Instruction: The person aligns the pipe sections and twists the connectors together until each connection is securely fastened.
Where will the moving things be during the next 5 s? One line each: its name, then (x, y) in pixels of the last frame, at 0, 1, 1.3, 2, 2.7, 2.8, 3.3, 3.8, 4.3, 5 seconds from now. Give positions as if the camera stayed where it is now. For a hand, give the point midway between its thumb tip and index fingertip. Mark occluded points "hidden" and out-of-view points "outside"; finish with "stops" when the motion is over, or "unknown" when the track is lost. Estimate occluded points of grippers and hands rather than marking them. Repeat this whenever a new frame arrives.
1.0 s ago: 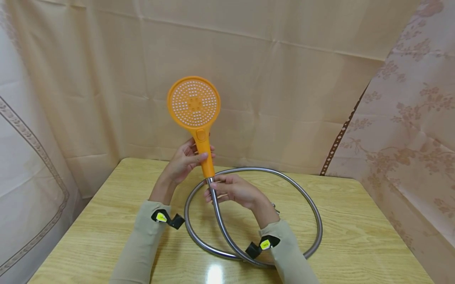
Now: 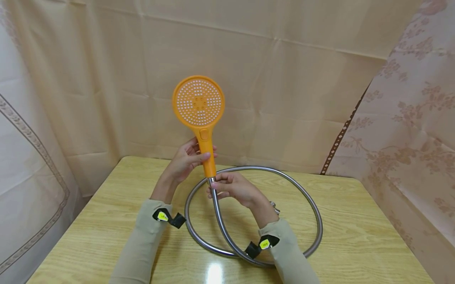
flexible metal shower hose: (254, 167) (253, 170) (253, 170) (250, 169) (250, 168) (250, 168) (248, 167) stops
right hand: (212, 185) (208, 182) (206, 182) (206, 180) stops

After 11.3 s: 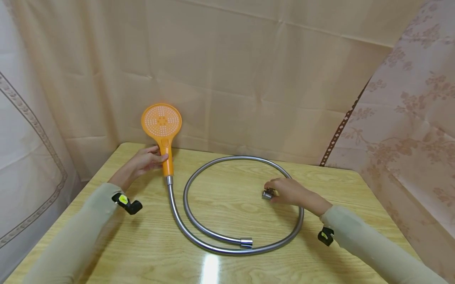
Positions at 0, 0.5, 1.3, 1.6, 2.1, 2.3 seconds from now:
orange shower head: (164, 133) (161, 140) (153, 146) (153, 145) (157, 149) (160, 151)
left hand: (169, 152) (168, 158) (162, 167) (161, 165) (158, 163) (158, 159)

